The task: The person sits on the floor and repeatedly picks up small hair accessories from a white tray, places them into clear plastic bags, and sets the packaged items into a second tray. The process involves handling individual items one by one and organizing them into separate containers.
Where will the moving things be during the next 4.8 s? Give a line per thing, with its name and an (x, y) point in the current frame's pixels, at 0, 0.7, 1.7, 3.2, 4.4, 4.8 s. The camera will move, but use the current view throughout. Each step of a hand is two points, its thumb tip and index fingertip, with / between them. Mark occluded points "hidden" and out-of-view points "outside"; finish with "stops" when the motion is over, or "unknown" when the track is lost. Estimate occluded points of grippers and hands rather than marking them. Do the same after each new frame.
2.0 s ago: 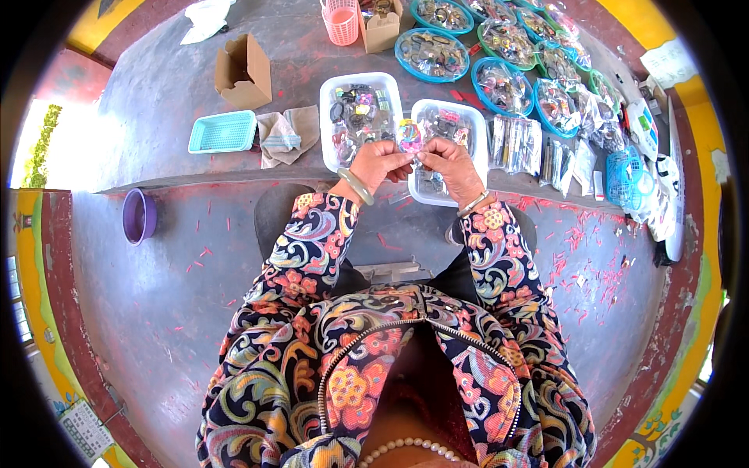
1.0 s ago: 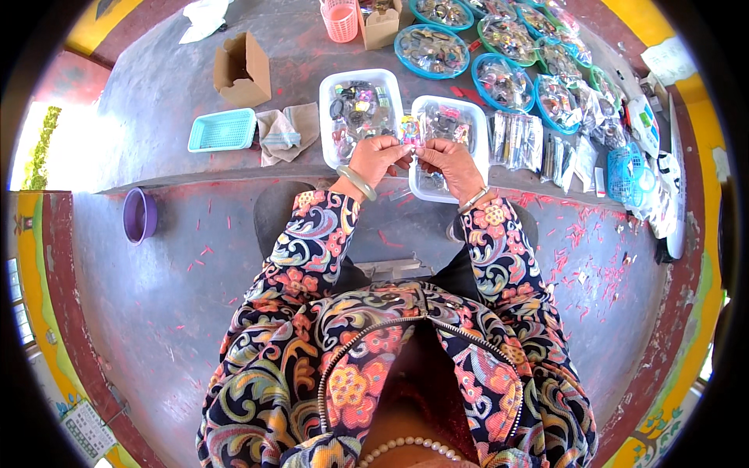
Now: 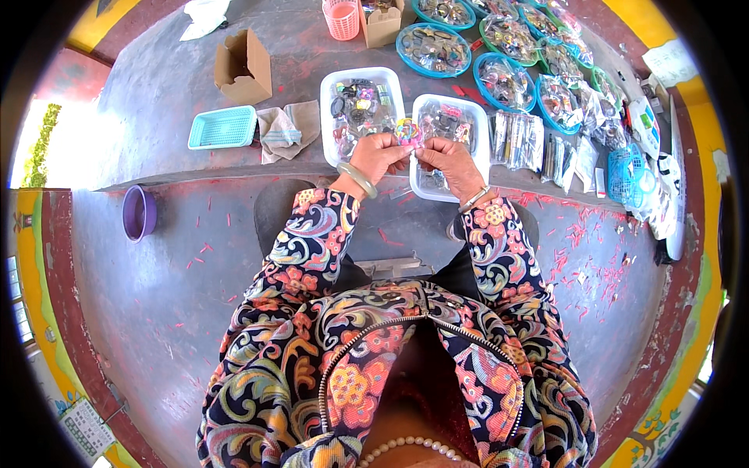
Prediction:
bagged multicolored hair accessory: (407, 133) (418, 146) (414, 148) (410, 148) (411, 143) (410, 138)

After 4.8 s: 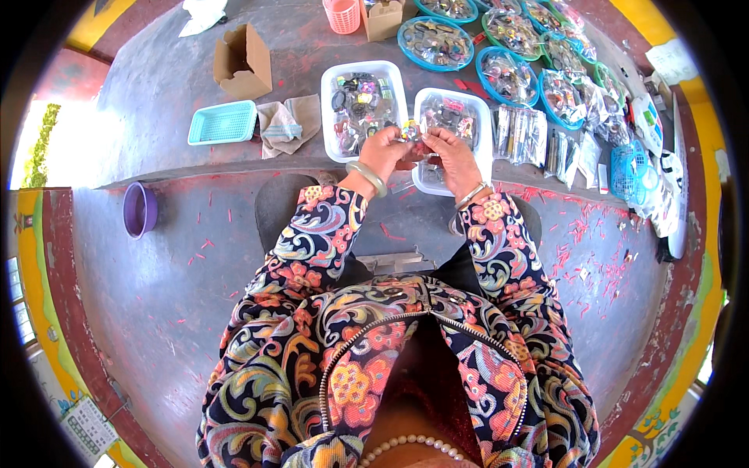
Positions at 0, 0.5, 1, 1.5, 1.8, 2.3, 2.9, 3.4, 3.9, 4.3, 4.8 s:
bagged multicolored hair accessory: (412, 132) (410, 127) (408, 125) (410, 126) (414, 125) (416, 137) (411, 128) (440, 122) hidden hidden hidden
left hand: (411, 141)/(413, 137) (414, 142)/(416, 145) (413, 143)/(414, 146) (412, 141)/(413, 145) (413, 138)/(416, 146) (415, 150)/(412, 160) (428, 224)/(417, 222) (427, 219)/(417, 216) (417, 207)/(406, 208) stops
right hand: (427, 136)/(423, 140) (425, 140)/(424, 144) (424, 140)/(423, 143) (424, 137)/(423, 145) (425, 137)/(427, 147) (431, 140)/(430, 144) (419, 129)/(419, 132) (438, 110)/(437, 117) (470, 155)/(471, 162) (454, 159)/(460, 167) (453, 153)/(452, 158)

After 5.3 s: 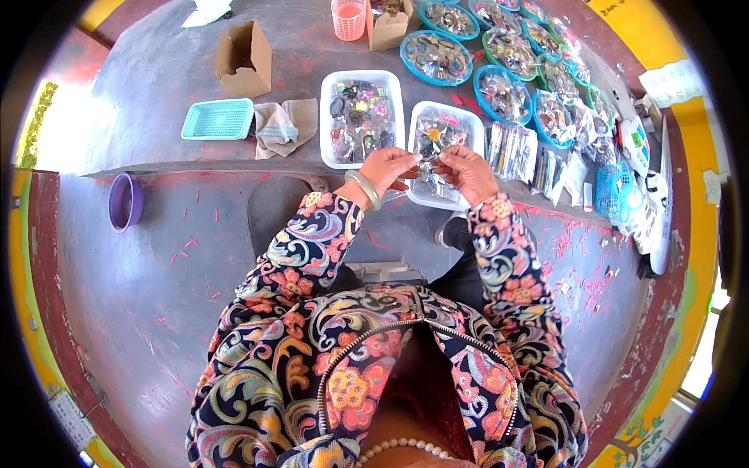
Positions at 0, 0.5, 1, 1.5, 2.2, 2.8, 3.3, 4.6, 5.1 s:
bagged black hair tie with amber charm: (429, 146) (409, 135) (408, 138) (403, 140) (414, 157) (413, 161) stops
left hand: (416, 159)/(415, 165) (404, 151)/(405, 155) (405, 155)/(405, 159) (403, 151)/(402, 155) (408, 152)/(406, 157) (408, 156)/(408, 159) (409, 154)/(411, 160) (406, 154)/(405, 160) (401, 150)/(403, 156)
right hand: (444, 153)/(443, 154) (421, 152)/(418, 155) stops

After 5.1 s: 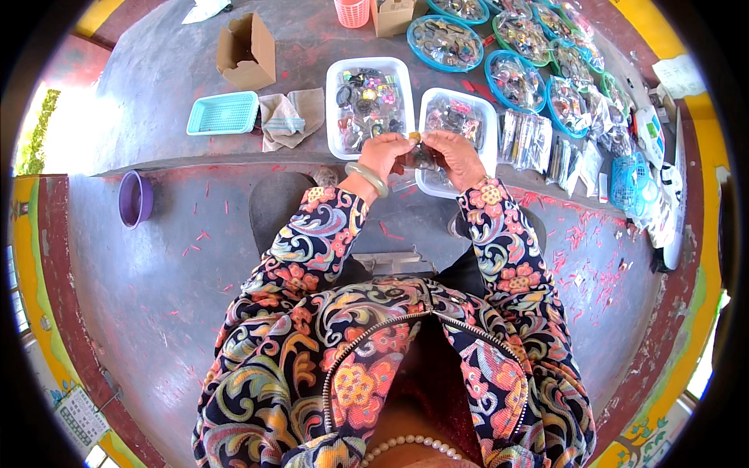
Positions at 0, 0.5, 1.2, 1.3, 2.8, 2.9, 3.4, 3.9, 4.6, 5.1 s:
bagged black hair tie with amber charm: (418, 150) (423, 130) (427, 141) (427, 141) (427, 139) (428, 140) (431, 144) (426, 141) (419, 137) (404, 140)
left hand: (409, 140)/(412, 145) (404, 129)/(406, 143) (420, 148)/(424, 148) (421, 149)/(424, 148) (415, 138)/(414, 147) (423, 144)/(423, 148) (424, 152)/(426, 152) (423, 153)/(424, 152) (412, 134)/(416, 134) (395, 128)/(400, 130)
right hand: (428, 139)/(426, 141) (432, 133)/(430, 127) (439, 130)/(433, 128) (439, 130)/(433, 129) (441, 128)/(441, 129) (444, 126)/(443, 127) (440, 128)/(435, 129) (438, 141)/(437, 143) (429, 156)/(427, 157) (416, 159)/(415, 164)

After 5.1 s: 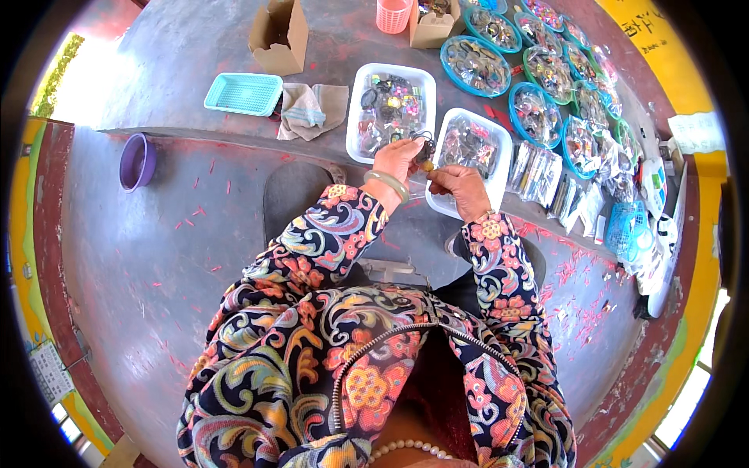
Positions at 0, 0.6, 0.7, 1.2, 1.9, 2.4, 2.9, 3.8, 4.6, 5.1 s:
bagged black hair tie with amber charm: (425, 153) (432, 141) (435, 146) (446, 165) (457, 184) hidden hidden hidden hidden hidden
bagged black hair tie with blue-gray disc: hidden hidden hidden hidden hidden hidden (454, 178) (451, 164) (451, 173) (444, 167)
left hand: (419, 141)/(422, 143) (413, 147)/(403, 133) (433, 158)/(432, 140) (441, 165)/(450, 156) (406, 140)/(411, 136) (416, 149)/(422, 147) (417, 152)/(423, 149) (445, 157)/(446, 156) (440, 166)/(446, 168) (435, 154)/(440, 157)
right hand: (434, 174)/(431, 179) (447, 156)/(443, 156) (440, 156)/(436, 153) (432, 136)/(425, 139) (465, 183)/(466, 180) (453, 190)/(463, 177) (454, 194)/(455, 184) (469, 160)/(465, 159) (465, 151)/(459, 152) (461, 151)/(455, 149)

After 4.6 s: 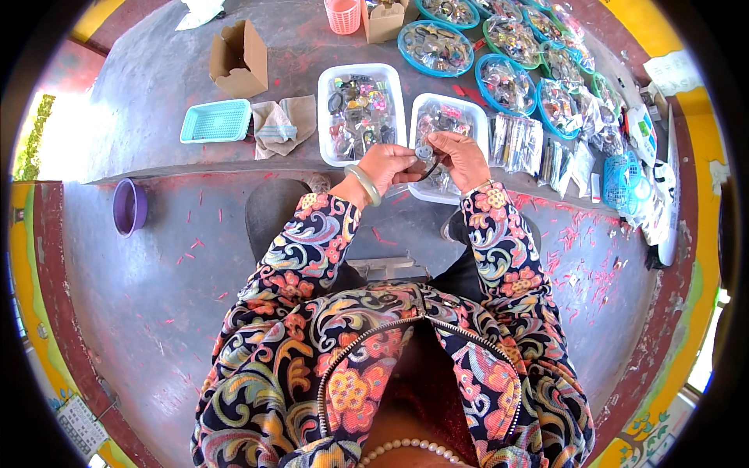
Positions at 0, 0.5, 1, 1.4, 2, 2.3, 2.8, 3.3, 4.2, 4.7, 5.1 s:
bagged black hair tie with blue-gray disc: (425, 161) (417, 157) (414, 156) (413, 157) (416, 155) (417, 158) (421, 139) (408, 138) (407, 135) (408, 135) (419, 145)
left hand: (413, 157)/(420, 158) (406, 146)/(411, 148) (406, 149)/(410, 150) (407, 152)/(409, 148) (409, 154)/(412, 151) (410, 156)/(413, 158) (394, 133)/(399, 141) (402, 142)/(406, 146) (398, 136)/(403, 139) (401, 144)/(405, 146) (410, 150)/(414, 155)
right hand: (435, 137)/(429, 139) (431, 138)/(425, 137) (432, 140)/(429, 139) (431, 142)/(429, 141) (426, 152)/(428, 150) (425, 149)/(427, 146) (438, 134)/(436, 135) (419, 149)/(418, 150) (424, 140)/(421, 143) (423, 137)/(420, 141) (432, 132)/(428, 135)

